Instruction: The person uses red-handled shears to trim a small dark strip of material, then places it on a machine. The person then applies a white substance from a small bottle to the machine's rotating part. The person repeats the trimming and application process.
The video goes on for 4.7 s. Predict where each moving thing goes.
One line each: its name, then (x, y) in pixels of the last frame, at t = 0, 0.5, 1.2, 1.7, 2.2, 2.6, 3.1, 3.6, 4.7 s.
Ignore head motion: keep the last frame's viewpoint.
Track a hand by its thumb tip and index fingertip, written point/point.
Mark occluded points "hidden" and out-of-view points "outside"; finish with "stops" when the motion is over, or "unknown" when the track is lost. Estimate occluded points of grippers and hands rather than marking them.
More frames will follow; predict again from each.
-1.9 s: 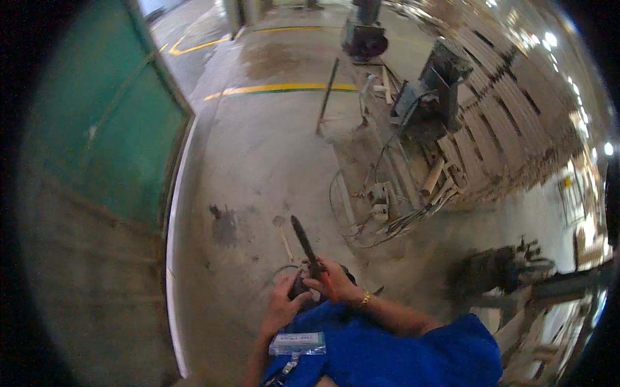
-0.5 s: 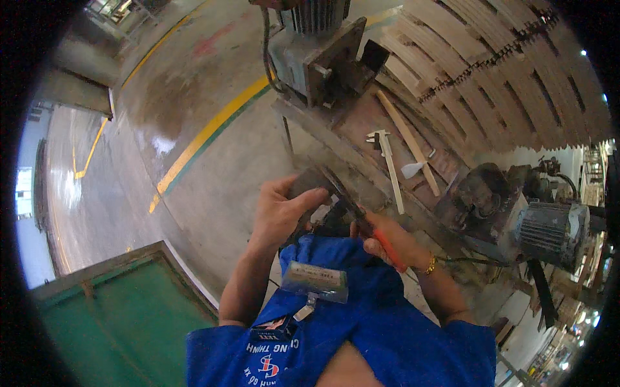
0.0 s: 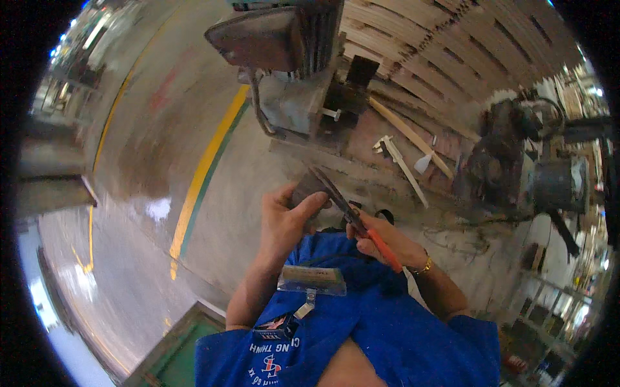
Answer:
red-handled shears: (356, 222) (373, 240) (384, 233) (379, 233) (386, 234) (379, 239) (385, 221) (382, 224) (380, 223)
small dark strip of sheet material: (309, 188) (350, 188) (373, 189) (365, 189) (358, 198) (352, 202) (358, 189) (353, 191) (352, 188)
left hand: (321, 196)/(322, 191) (360, 201)/(359, 201) (384, 202)/(382, 201) (375, 199)/(373, 198) (365, 210)/(368, 214) (361, 214)/(362, 218) (358, 196)/(363, 190) (359, 193)/(359, 192) (362, 187)/(365, 187)
right hand: (355, 251)/(345, 204) (358, 257)/(364, 220) (371, 254)/(377, 225) (368, 251)/(370, 231) (378, 258)/(377, 215) (371, 261)/(370, 228) (381, 248)/(374, 223) (373, 247)/(376, 204) (372, 242)/(374, 229)

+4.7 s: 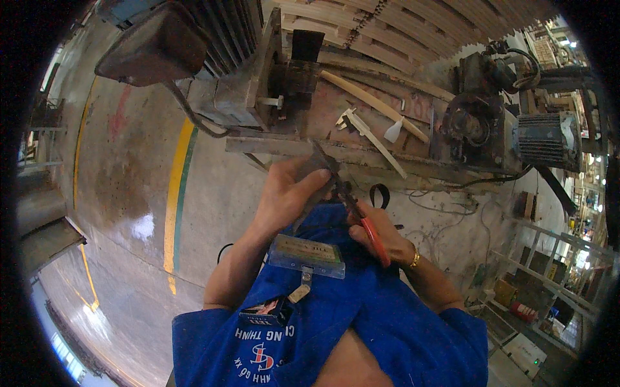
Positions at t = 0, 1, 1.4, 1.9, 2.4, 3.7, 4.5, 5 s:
red-handled shears: (355, 208) (372, 203) (381, 172) (406, 209) (369, 206) (360, 198) (359, 193) (362, 187)
small dark strip of sheet material: (316, 177) (307, 172) (337, 173) (318, 127) (323, 118) (340, 145) (349, 142) (355, 142)
left hand: (326, 174)/(330, 173) (297, 163)/(303, 154) (315, 165)/(312, 154) (292, 150)/(291, 146) (305, 144)/(306, 142) (329, 162)/(330, 166) (334, 159)/(336, 160) (342, 161)/(344, 163)
right hand: (348, 232)/(351, 213) (365, 226)/(358, 200) (348, 199)/(361, 163) (393, 235)/(389, 191) (368, 238)/(359, 195) (356, 224)/(352, 200) (350, 219)/(353, 194) (367, 213)/(349, 190)

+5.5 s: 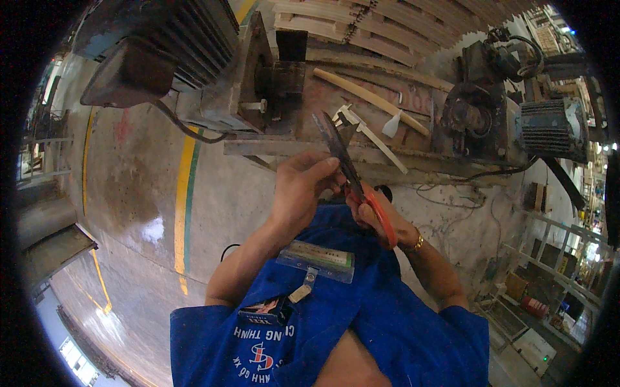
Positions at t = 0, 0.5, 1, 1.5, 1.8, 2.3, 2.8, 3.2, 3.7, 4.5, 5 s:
red-handled shears: (356, 184) (402, 175) (409, 137) (357, 155) (378, 146) (387, 149) (355, 83) (343, 92) (341, 106) stops
small dark strip of sheet material: (344, 140) (329, 123) (344, 158) (317, 180) (323, 170) (326, 162) (273, 162) (275, 167) (299, 154) (318, 172) (324, 177)
left hand: (332, 161)/(335, 162) (297, 148)/(299, 143) (311, 178)/(316, 170) (307, 172)/(314, 167) (309, 170)/(316, 166) (295, 160)/(299, 152) (277, 156)/(276, 144) (282, 165)/(283, 159) (305, 154)/(302, 142) (326, 165)/(326, 160) (335, 174)/(336, 167)
right hand: (358, 209)/(345, 190) (379, 199)/(377, 177) (372, 153)/(384, 127) (337, 178)/(342, 154) (347, 171)/(355, 136) (363, 162)/(377, 137) (343, 87)/(354, 94) (340, 95)/(358, 90) (389, 97)/(385, 85) unknown

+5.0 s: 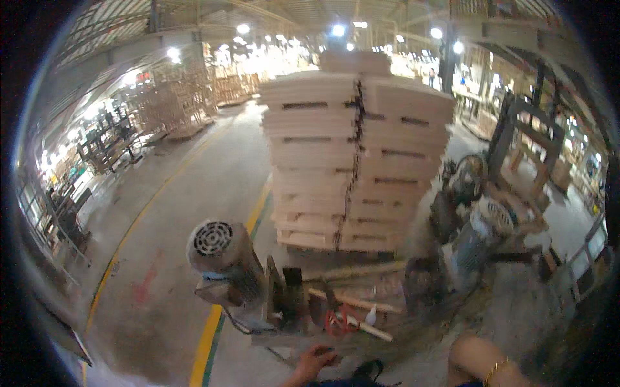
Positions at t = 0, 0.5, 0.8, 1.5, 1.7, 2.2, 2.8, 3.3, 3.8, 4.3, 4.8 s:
small dark strip of sheet material: (325, 355) (407, 328) (412, 310) (412, 297) (414, 297) (415, 290) (418, 287) (422, 285) hidden hidden hidden
left hand: (333, 351)/(334, 348) (401, 326)/(400, 323) (406, 309)/(406, 308) (409, 291)/(407, 285) (408, 292)/(406, 287) (407, 296)/(408, 291) (408, 297)/(409, 288) (409, 295)/(411, 286) (403, 295)/(406, 290) (416, 297)/(416, 289) (413, 294)/(407, 285)
right hand: outside (411, 331)/(411, 329) (416, 313)/(417, 312) (415, 306)/(417, 305) (417, 305)/(419, 305) (416, 298)/(417, 297) (418, 303)/(422, 301) (423, 298)/(427, 297) (427, 310)/(434, 307) (422, 307)/(429, 304) (419, 302)/(425, 299)

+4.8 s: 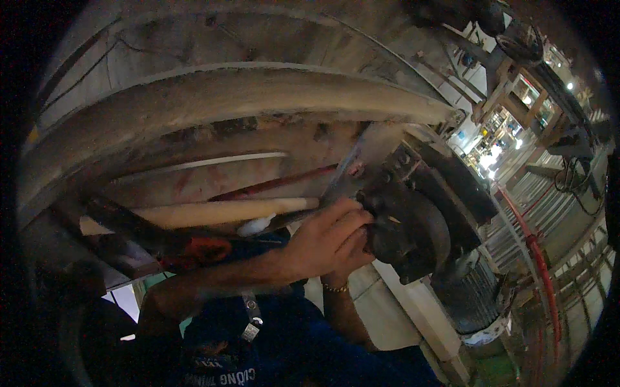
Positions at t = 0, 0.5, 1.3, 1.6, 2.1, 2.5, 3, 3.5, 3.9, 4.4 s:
red-handled shears: (170, 244) (170, 244) (170, 244) (170, 244) (170, 244) (170, 243) (315, 298) (324, 361) (321, 359) (314, 345)
small dark strip of sheet material: hidden (353, 198) (321, 223) (325, 228) (228, 281) (214, 353) outside outside (284, 386) (284, 374)
left hand: (365, 250)/(372, 217) (351, 202)/(351, 183) (316, 157)/(328, 137) (327, 176)/(329, 169) (226, 303)/(221, 288) (210, 364)/(203, 354) outside outside outside/(279, 382) (283, 376)/(275, 370)
right hand: (358, 220)/(367, 215) (336, 217)/(347, 208) (325, 226)/(325, 215) (326, 231)/(327, 219) (242, 280)/(235, 243) (175, 232)/(177, 201) (290, 307)/(296, 266) (309, 363)/(301, 320) (308, 363)/(299, 311) (302, 349)/(300, 299)

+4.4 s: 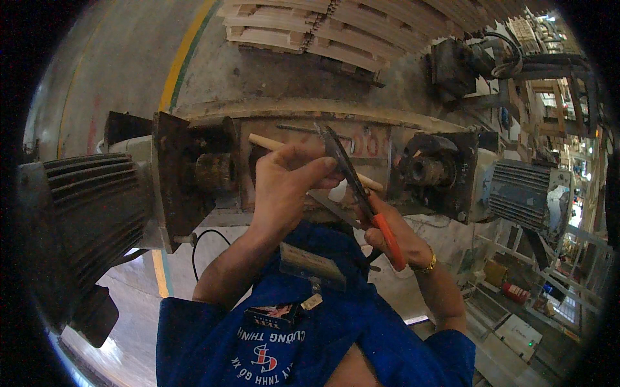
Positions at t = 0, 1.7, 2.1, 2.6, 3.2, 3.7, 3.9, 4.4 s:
red-handled shears: (364, 203) (369, 207) (381, 208) (361, 214) (357, 211) (354, 212) (353, 212) (358, 223)
small dark strip of sheet material: (329, 153) (335, 161) (324, 166) (332, 161) (323, 167) (324, 169) stops
left hand: (328, 160)/(325, 156) (329, 170)/(330, 165) (323, 172)/(323, 159) (322, 164)/(321, 154) (322, 169)/(319, 158) (319, 168)/(319, 160) (319, 170)/(318, 160) (321, 186)/(320, 174)
right hand: (359, 237)/(357, 187) (380, 234)/(356, 210) (367, 234)/(370, 190) (357, 248)/(349, 212) (346, 240)/(348, 194) (346, 237)/(347, 199) (346, 238)/(347, 202) (352, 247)/(351, 215)

